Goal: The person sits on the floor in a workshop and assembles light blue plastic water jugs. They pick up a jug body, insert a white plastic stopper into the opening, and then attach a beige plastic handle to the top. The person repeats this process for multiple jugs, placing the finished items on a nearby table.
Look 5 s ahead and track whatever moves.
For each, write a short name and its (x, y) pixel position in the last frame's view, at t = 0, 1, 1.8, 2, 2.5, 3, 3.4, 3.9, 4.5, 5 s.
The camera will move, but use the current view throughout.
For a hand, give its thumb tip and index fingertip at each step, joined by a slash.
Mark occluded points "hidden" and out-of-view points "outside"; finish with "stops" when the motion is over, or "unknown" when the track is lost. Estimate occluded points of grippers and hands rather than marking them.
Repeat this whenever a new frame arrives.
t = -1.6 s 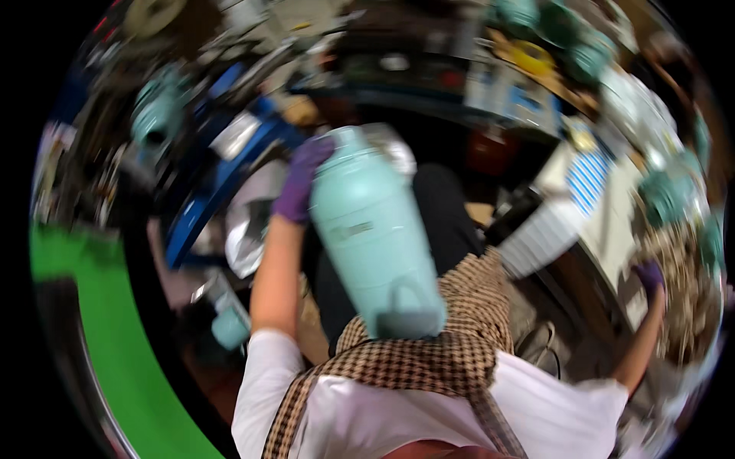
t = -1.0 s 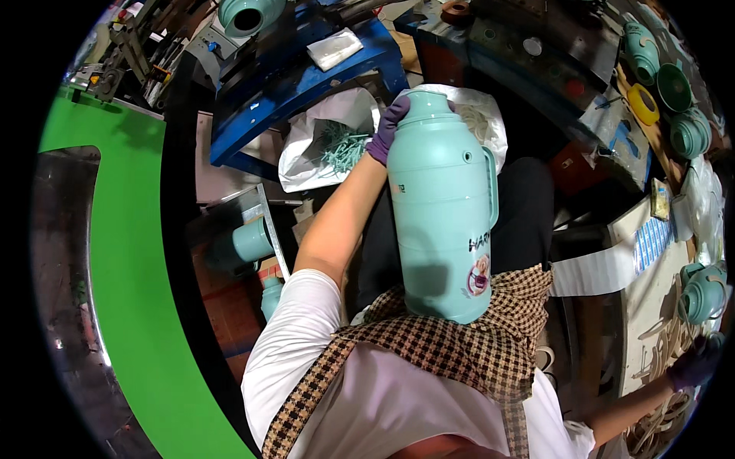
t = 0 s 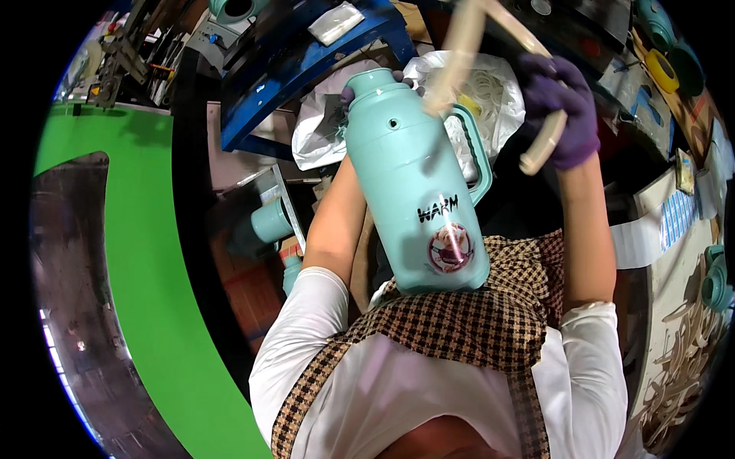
light blue plastic jug: (416, 184) (438, 181) (458, 177) (452, 173) (442, 172) (447, 173) (465, 168) (475, 184) (483, 196) (694, 159)
beige plastic handle: (505, 29) (600, 153) (584, 101) (523, 16) (428, 36) outside outside (522, 28) (558, 100) (695, 184)
left hand: (347, 90)/(396, 73) (383, 69)/(446, 67) (413, 64)/(442, 65) (407, 57)/(450, 60) (415, 65)/(409, 67) (428, 96)/(434, 74) (386, 43)/(429, 31) (468, 126)/(482, 73) (477, 171)/(490, 147) (376, 202)/(388, 190)
right hand: (558, 68)/(549, 68) (602, 184)/(592, 172) (610, 169)/(598, 146) (557, 108)/(547, 82) (479, 32)/(474, 44) (492, 38)/outside (524, 55)/(522, 18) (533, 57)/(496, 47) (483, 79)/(464, 67) (707, 269)/(709, 246)

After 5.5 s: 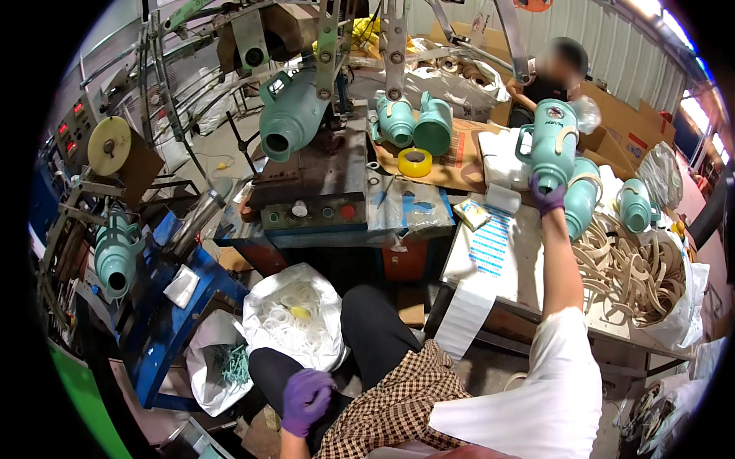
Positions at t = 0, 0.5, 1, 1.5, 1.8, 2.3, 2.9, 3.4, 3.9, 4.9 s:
light blue plastic jug: outside outside outside outside outside outside (206, 420) (206, 447) (202, 434) (187, 434)
left hand: (326, 387)/(326, 382) outside outside outside outside outside outside/(226, 453) (281, 438)/(219, 408) (279, 418)/(242, 397) (253, 424)/(214, 405)
right hand: (560, 175)/(539, 169) (389, 252)/(379, 242) (317, 338)/(311, 337) (316, 373)/(311, 374) (311, 380)/(308, 383) (306, 387)/(302, 389) (241, 368)/(223, 344) (266, 438)/(226, 413) (287, 430)/(257, 420) (287, 312)/(283, 308)

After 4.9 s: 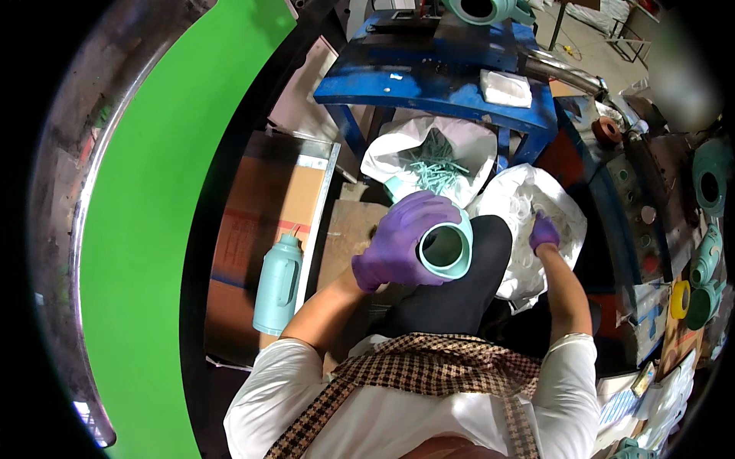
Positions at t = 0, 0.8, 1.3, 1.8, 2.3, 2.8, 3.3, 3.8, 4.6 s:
light blue plastic jug: (431, 235) (445, 250) (430, 255) (418, 262) (411, 257) (404, 248) (407, 219) (343, 129) (345, 78)
light blue plastic jug: (482, 9) (482, 9) (482, 9) (482, 9) (482, 9) (482, 9) (482, 9) outside (526, 86)
white plastic stopper ring: hidden hidden (560, 210) (472, 286) (471, 284) hidden hidden hidden hidden
left hand: (446, 270)/(456, 218) (445, 281)/(450, 239) (440, 280)/(444, 240) (438, 281)/(442, 239) (443, 287)/(448, 239) (458, 287)/(471, 253) (422, 254)/(412, 205) (287, 214)/(315, 209) (280, 138)/(308, 136)
right hand: (538, 225)/(539, 217) (513, 241)/(529, 235) (551, 207)/(556, 184) (473, 289)/(474, 271) (459, 307)/(465, 291) (453, 285)/(448, 278) (486, 288)/(473, 272) (502, 35)/outside (534, 182)/(549, 129)

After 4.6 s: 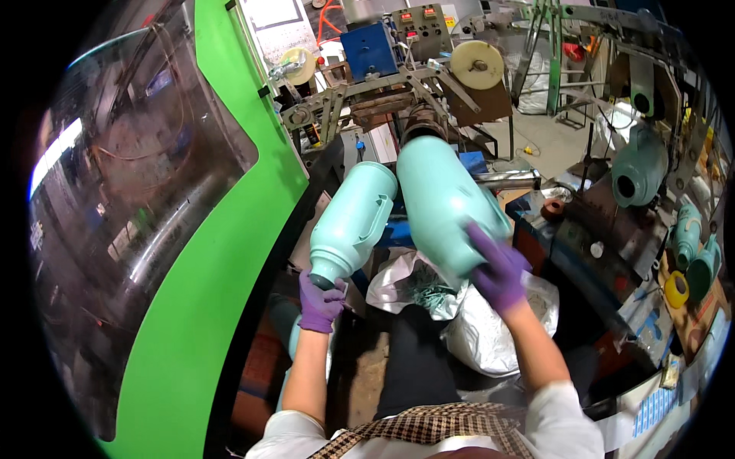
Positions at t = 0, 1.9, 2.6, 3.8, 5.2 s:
light blue plastic jug: (353, 224) (445, 141) stops
light blue plastic jug: (448, 207) (515, 348) (484, 219) (644, 176) (644, 176)
light blue plastic jug: (637, 168) (637, 168) (611, 275) (561, 387) (521, 348)
left hand: (311, 265)/(330, 265) (513, 350)/(548, 298) (400, 242)/(408, 235) (587, 400)/(613, 372) (525, 274)/(536, 280)
right hand: (475, 263)/(469, 226) (548, 320)/(555, 259) (617, 355)/(631, 323) (597, 369)/(598, 344) unknown

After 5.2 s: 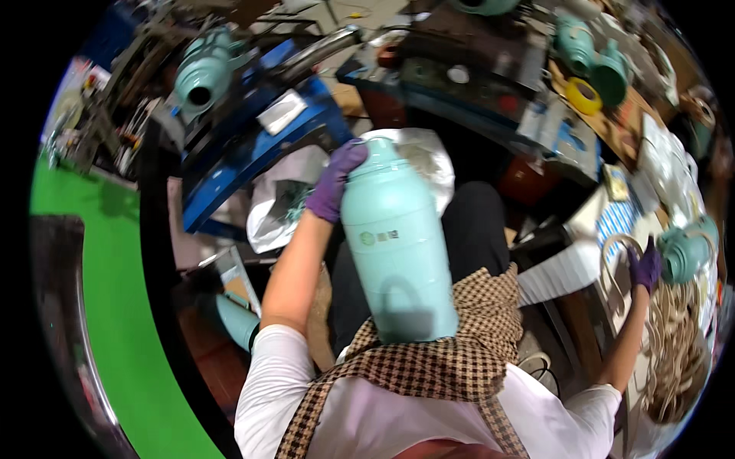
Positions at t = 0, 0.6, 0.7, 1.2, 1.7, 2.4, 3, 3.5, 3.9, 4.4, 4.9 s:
light blue plastic jug: (207, 71) (207, 71) (207, 71) (207, 71) (207, 71) (207, 71) (187, 86) (204, 119) (377, 82) outside outside
light blue plastic jug: (488, 6) (488, 6) (488, 6) (488, 6) (488, 6) (488, 6) (488, 6) outside (563, 165) (563, 264) (519, 304)
light blue plastic jug: (396, 243) (407, 256) (397, 257) (372, 260) (393, 274) (708, 202) (710, 189) stops
beige plastic handle: (618, 241) (449, 68) (414, 81) (366, 69) (459, 114) hidden hidden hidden hidden hidden hidden
left hand: (365, 149)/(385, 147) (391, 155)/(412, 146) (383, 159)/(401, 149) (326, 150)/(372, 122) (406, 226)/(407, 200) (336, 181)/(337, 167) (217, 77)/(175, 90) (207, 187)/(174, 174) (337, 177)/(334, 152) outside (475, 3)/(494, 11)
right hand: (634, 248)/(647, 239) (514, 154)/(493, 156) (487, 141)/(465, 149) (446, 160)/(428, 132) (459, 137)/(415, 133) (692, 213)/(701, 215) (488, 23)/outside (486, 22)/(477, 2) (626, 262)/(639, 237) (613, 340)/(624, 335) (597, 334)/(611, 274)

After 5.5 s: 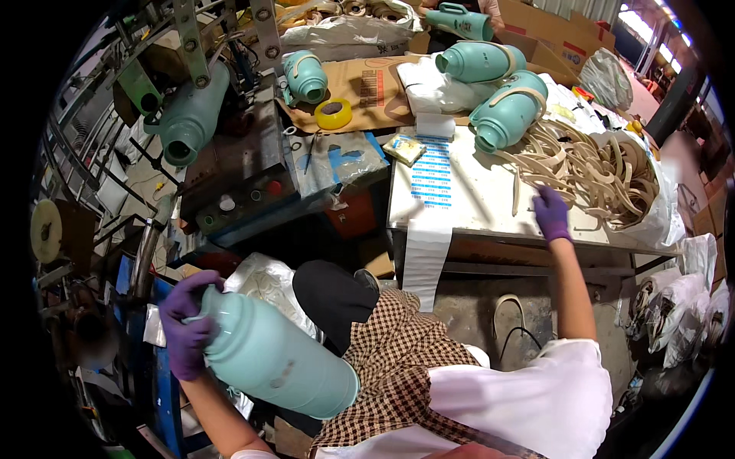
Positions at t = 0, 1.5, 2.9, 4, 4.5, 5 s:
light blue plastic jug: (276, 353) (273, 372) (285, 360) hidden hidden hidden
beige plastic handle: hidden (189, 291) (193, 269) hidden hidden hidden
left hand: (219, 320)/(211, 310) (220, 355)/(216, 336) (228, 355)/(228, 349) (292, 385)/(293, 380) outside outside
right hand: (529, 200)/(533, 191) (231, 271)/(227, 294) (258, 238)/(236, 279) (492, 106)/(493, 98) (306, 242)/(294, 240) (272, 381)/(264, 382)

